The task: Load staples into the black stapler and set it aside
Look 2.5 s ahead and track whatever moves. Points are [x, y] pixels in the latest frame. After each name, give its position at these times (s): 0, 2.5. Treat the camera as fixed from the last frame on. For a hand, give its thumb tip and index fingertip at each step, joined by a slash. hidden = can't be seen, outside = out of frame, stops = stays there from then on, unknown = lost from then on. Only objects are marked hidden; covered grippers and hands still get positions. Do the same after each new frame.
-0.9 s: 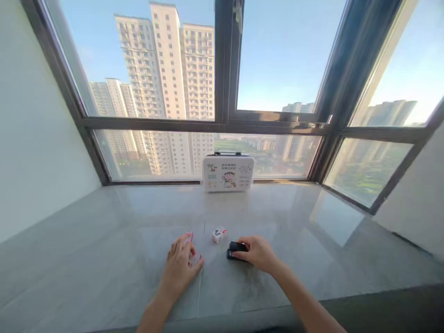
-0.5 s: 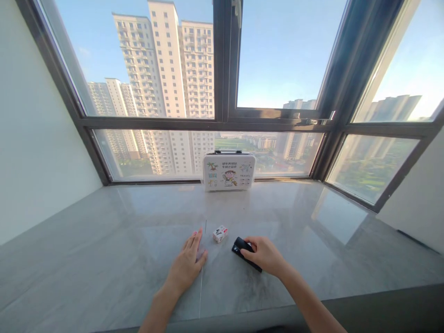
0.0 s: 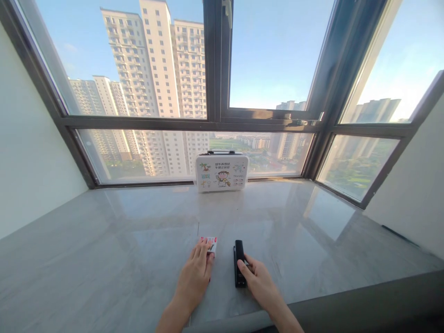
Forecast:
black stapler: [239, 264] [177, 259]
small white staple remover box: [209, 245] [166, 249]
left hand: [212, 256]/[215, 243] [165, 259]/[165, 247]
right hand: [238, 260]/[232, 256] [260, 296]/[249, 291]

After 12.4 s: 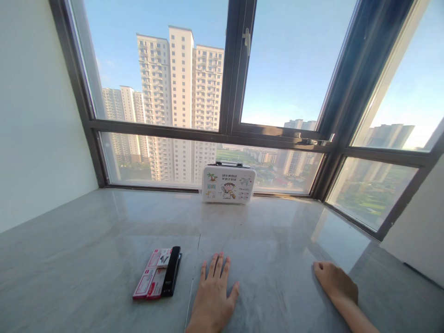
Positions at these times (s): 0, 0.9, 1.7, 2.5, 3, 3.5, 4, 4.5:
black stapler: [171, 271] [171, 271] [171, 271] [171, 271] [171, 267] [216, 278] [234, 272] [231, 275]

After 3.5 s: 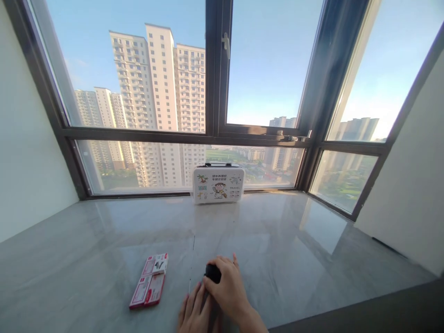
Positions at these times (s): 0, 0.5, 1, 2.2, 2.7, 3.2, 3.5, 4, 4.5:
black stapler: [213, 275] [229, 267] [227, 270] stops
pink staple box: [154, 290] [154, 290] [155, 288] [221, 298] [210, 302] [226, 297] [231, 296] [230, 299] [223, 295]
left hand: [212, 311]/[215, 288] [205, 303]/[212, 279] [181, 302]/[179, 284] [213, 310]/[216, 275] [210, 312]/[211, 280] [209, 311]/[211, 279] [210, 310]/[210, 285] [218, 296]/[216, 309] [205, 286]/[202, 275]
right hand: [211, 277]/[207, 268] [257, 251]/[250, 248] [255, 275]/[256, 265] [227, 288]/[223, 283] [217, 299]/[213, 300] [236, 292]/[235, 294] [243, 287]/[242, 290] [237, 309]/[233, 292] [225, 292]/[222, 286]

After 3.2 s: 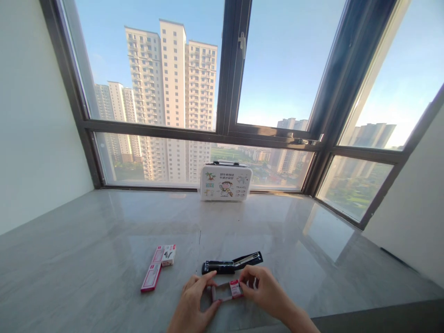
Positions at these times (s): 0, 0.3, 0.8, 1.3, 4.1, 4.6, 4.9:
black stapler: [232, 265] [232, 265] [232, 265] [231, 266] [222, 269] stops
left hand: [215, 301]/[217, 272] [216, 300]/[217, 277] [224, 288]/[222, 300] [212, 277]/[209, 267] stops
right hand: [242, 286]/[240, 288] [249, 282]/[247, 285] [243, 302]/[239, 286] [231, 285]/[228, 279] unknown

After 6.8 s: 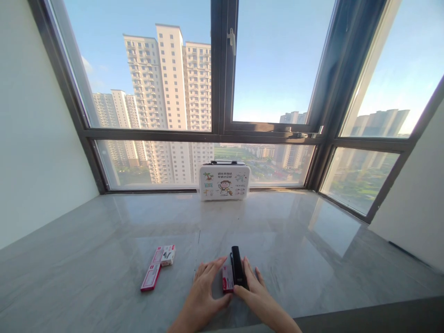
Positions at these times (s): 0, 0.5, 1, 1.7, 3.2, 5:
black stapler: [238, 268] [237, 270] [237, 271] [236, 270] [238, 270] [316, 256]
small white staple remover box: [168, 255] [168, 255] [168, 255] [168, 255] [168, 255] [295, 242]
pink staple box: [151, 278] [155, 287] [217, 273] [230, 285] [230, 285] hidden
pink staple box: [157, 256] [157, 256] [157, 256] [157, 255] [229, 276] [308, 260]
left hand: [225, 291]/[228, 261] [149, 300]/[156, 284] [218, 284]/[218, 260] [179, 256]/[184, 248] [199, 257]/[194, 240] unknown
right hand: [239, 288]/[242, 258] [237, 298]/[245, 257] [241, 299]/[240, 262] [244, 304]/[243, 260] [236, 304]/[246, 259] [315, 271]/[308, 249]

